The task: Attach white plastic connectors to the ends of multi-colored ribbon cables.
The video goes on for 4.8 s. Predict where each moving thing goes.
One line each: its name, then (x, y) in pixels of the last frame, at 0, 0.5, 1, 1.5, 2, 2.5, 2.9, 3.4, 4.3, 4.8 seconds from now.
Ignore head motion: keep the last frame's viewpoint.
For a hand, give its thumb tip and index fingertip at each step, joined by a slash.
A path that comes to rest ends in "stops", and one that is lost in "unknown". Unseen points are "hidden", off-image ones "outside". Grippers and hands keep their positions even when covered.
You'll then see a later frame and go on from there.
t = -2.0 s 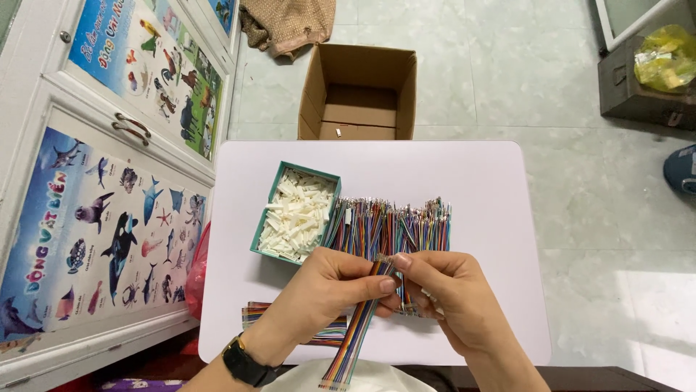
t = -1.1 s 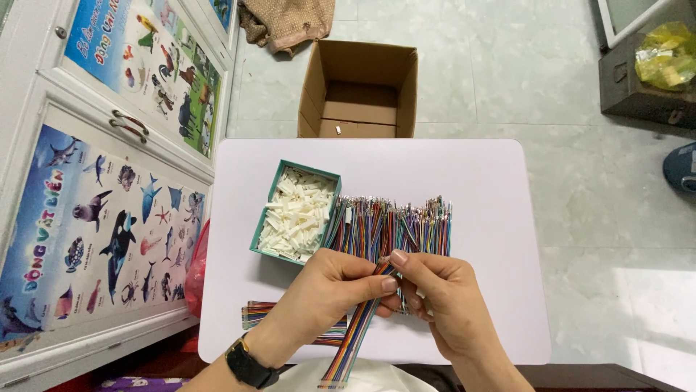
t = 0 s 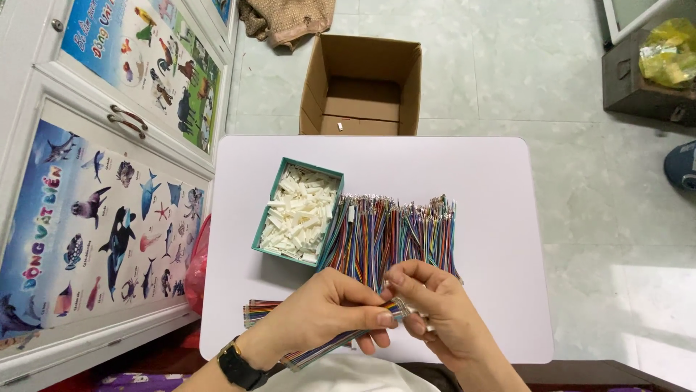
multi-colored ribbon cable: (339, 339) (332, 338) (322, 333) (324, 329) (322, 329) (316, 332) (320, 334) (339, 304) (333, 311) (299, 322)
white plastic connector: hidden (388, 293) (395, 304) (394, 299) (391, 299) (387, 300) (379, 306) (386, 288) (386, 293) hidden
handful of white plastic connectors: (425, 320) (432, 335) (442, 333) (443, 331) (442, 335) (425, 307) (416, 311) (421, 311) (422, 333) hidden
left hand: (387, 319)/(393, 327) (384, 319)/(388, 328) (376, 321)/(374, 336) (375, 314)/(374, 329) (374, 318)/(368, 331) (374, 318)/(365, 330) (366, 319)/(359, 337) (364, 303)/(355, 310) (365, 311)/(367, 307) (351, 322)/(351, 308)
right hand: (399, 275)/(392, 278) (398, 301)/(385, 295) (405, 305)/(389, 297) (407, 300)/(391, 293) (403, 300)/(391, 293) (386, 309)/(384, 302) (380, 315)/(378, 314) (392, 293)/(387, 286) (392, 294)/(384, 289) (387, 298)/(377, 319)

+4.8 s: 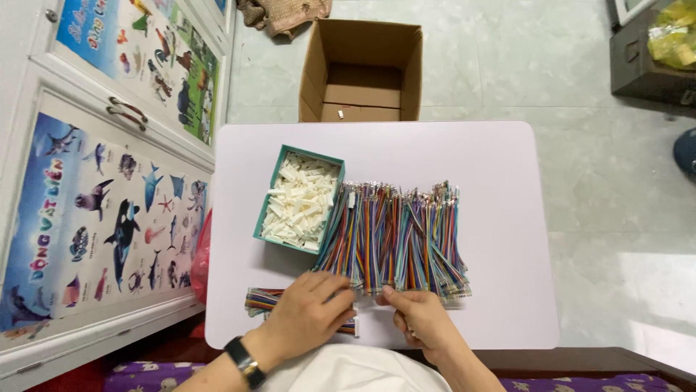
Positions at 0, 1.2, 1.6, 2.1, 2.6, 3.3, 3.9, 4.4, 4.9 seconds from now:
multi-colored ribbon cable: (299, 310) (304, 324) (304, 324) (304, 324) hidden hidden hidden hidden hidden
multi-colored ribbon cable: hidden (365, 247) (354, 293) (358, 312) (346, 303) (326, 319) (325, 317) (326, 320) (316, 319)
white plastic connector: hidden hidden hidden hidden hidden hidden (393, 278) (390, 291) (390, 297)
handful of white plastic connectors: hidden hidden (457, 329) (445, 304) (433, 303) (420, 301) (415, 298) (412, 303) (430, 319)
left hand: (352, 311)/(351, 297) (372, 247)/(386, 259) (379, 250)/(391, 248) (392, 272)/(396, 283) (385, 259)/(395, 271) (372, 293)/(381, 302) (370, 290)/(377, 299) (373, 296)/(381, 302) (371, 312)/(370, 325)
right hand: (388, 287)/(378, 308) (385, 311)/(378, 321) (419, 267)/(394, 265) (405, 242)/(385, 253) (400, 247)/(391, 251) (407, 259)/(391, 264) (402, 268)/(382, 265) (392, 300)/(386, 282) (404, 302)/(386, 293)

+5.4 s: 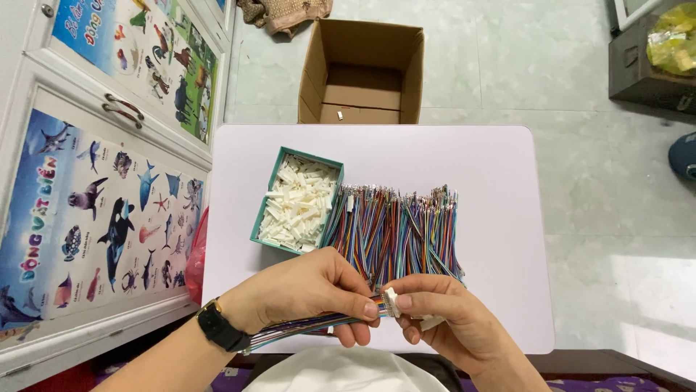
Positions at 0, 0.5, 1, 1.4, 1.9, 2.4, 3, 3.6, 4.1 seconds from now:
multi-colored ribbon cable: (315, 323) (312, 319) (306, 325) (317, 318) (335, 299) (291, 310) (290, 309) hidden hidden
multi-colored ribbon cable: hidden hidden hidden hidden hidden hidden (373, 254) (402, 232) (370, 260)
white plastic connector: (391, 302) (387, 297) (383, 293) (377, 299) (375, 284) (335, 308) stops
handful of white plastic connectors: (431, 321) (430, 310) (420, 303) (414, 306) (411, 294) (414, 303) (418, 314) hidden hidden
left hand: (372, 314)/(370, 327) (368, 306)/(367, 320) (376, 308)/(363, 324) (363, 312)/(354, 334) (359, 297)/(353, 314) (330, 309)/(320, 309) (356, 276)/(354, 282) (391, 288)/(390, 289) (382, 261)/(389, 276)
right hand: (405, 303)/(389, 294) (396, 300)/(387, 294) (385, 305)/(382, 296) (381, 309)/(374, 306) (380, 292)/(373, 285) (416, 274)/(404, 277) (395, 288)/(404, 312) (399, 306)/(390, 315) (388, 325)/(385, 340)

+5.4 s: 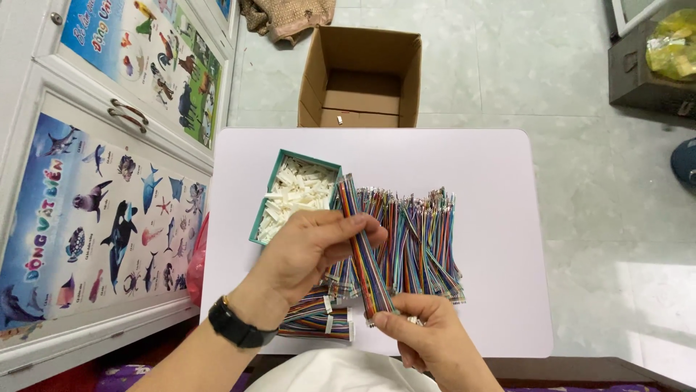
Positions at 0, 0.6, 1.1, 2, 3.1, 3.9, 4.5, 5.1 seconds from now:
multi-colored ribbon cable: (362, 250) (365, 311) (364, 310) (361, 316) (344, 301) (321, 321) (317, 320) (315, 316)
handful of white plastic connectors: (412, 319) (436, 302) hidden hidden (426, 295) (435, 325) stops
left hand: (358, 221)/(372, 229) (394, 283)/(398, 291) (396, 281)/(397, 291) (389, 279)/(394, 290) (375, 272)/(386, 279) (370, 318)/(373, 329) (366, 312)/(369, 323) (365, 309)/(366, 321)
right hand: (380, 318)/(375, 323) (411, 248)/(408, 279) (419, 243)/(385, 267) (405, 251)/(384, 267) (414, 264)/(394, 239) (400, 305)/(390, 301) (402, 303)/(387, 296) (399, 302)/(384, 297)

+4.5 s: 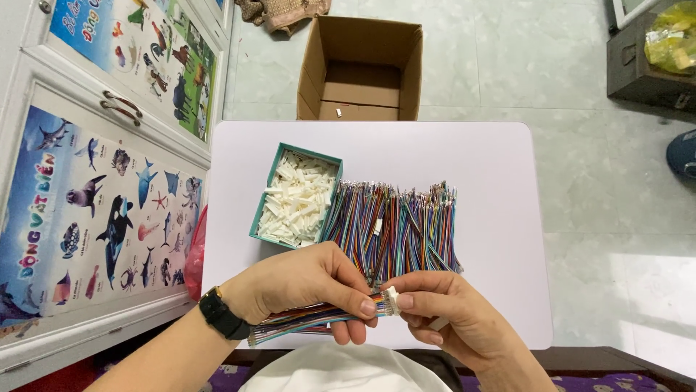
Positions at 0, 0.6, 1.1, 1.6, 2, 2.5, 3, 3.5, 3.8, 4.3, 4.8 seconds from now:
multi-colored ribbon cable: (318, 318) (316, 314) (316, 316) (310, 315) (310, 320) (316, 321) (322, 330) (334, 301) (334, 301) (272, 304) (267, 310)
white plastic connector: (391, 299) (388, 299) (387, 302) (384, 296) (383, 303) (387, 296) (385, 294) (387, 287) (382, 285) (324, 302) (323, 302)
handful of white plastic connectors: (437, 322) (435, 325) (432, 324) (432, 298) (428, 299) (433, 296) (429, 301) (428, 297) (421, 297) (433, 299) (415, 308)
left hand: (368, 311)/(371, 322) (367, 308)/(368, 320) (367, 312)/(367, 323) (364, 309)/(364, 320) (365, 314)/(363, 326) (370, 315)/(363, 324) (370, 309)/(376, 325) (369, 300)/(365, 323) (366, 296)/(355, 313) (325, 286)/(317, 273) (368, 283)/(358, 286)
right hand: (404, 301)/(388, 293) (401, 300)/(385, 294) (398, 302)/(384, 293) (391, 301)/(384, 293) (393, 304)/(381, 294) (395, 299)/(388, 294) (391, 305)/(384, 299) (394, 297)/(388, 286) (386, 293)/(381, 284) (417, 259)/(406, 267) (398, 276)/(393, 295)

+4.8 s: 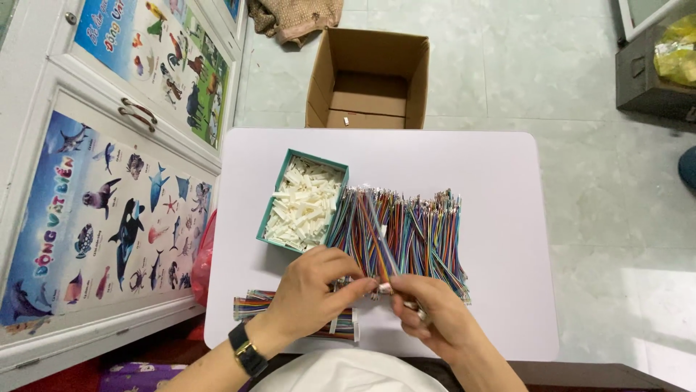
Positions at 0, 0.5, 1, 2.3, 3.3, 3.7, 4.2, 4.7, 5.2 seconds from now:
multi-colored ribbon cable: (376, 240) (389, 235) (368, 263) (363, 320) (329, 319) (333, 326) (323, 328) (320, 319) (320, 316)
white plastic connector: hidden hidden hidden hidden (395, 284) (384, 299) (391, 304) stops
handful of white plastic connectors: (415, 310) hidden hidden hidden (419, 302) (433, 317) (428, 321) stops
left hand: (370, 284)/(360, 286) (392, 271)/(407, 270) (364, 206)/(380, 196) (392, 276)/(401, 288) (371, 298)/(378, 303) (381, 319)/(386, 324) (374, 323)/(376, 332) (372, 312)/(372, 323) (374, 310)/(371, 321)
right hand: (399, 279)/(394, 297) (393, 300)/(397, 322) (379, 331)/(386, 363) (407, 255)/(390, 260) (408, 283)/(388, 273) (398, 301)/(390, 292) stops

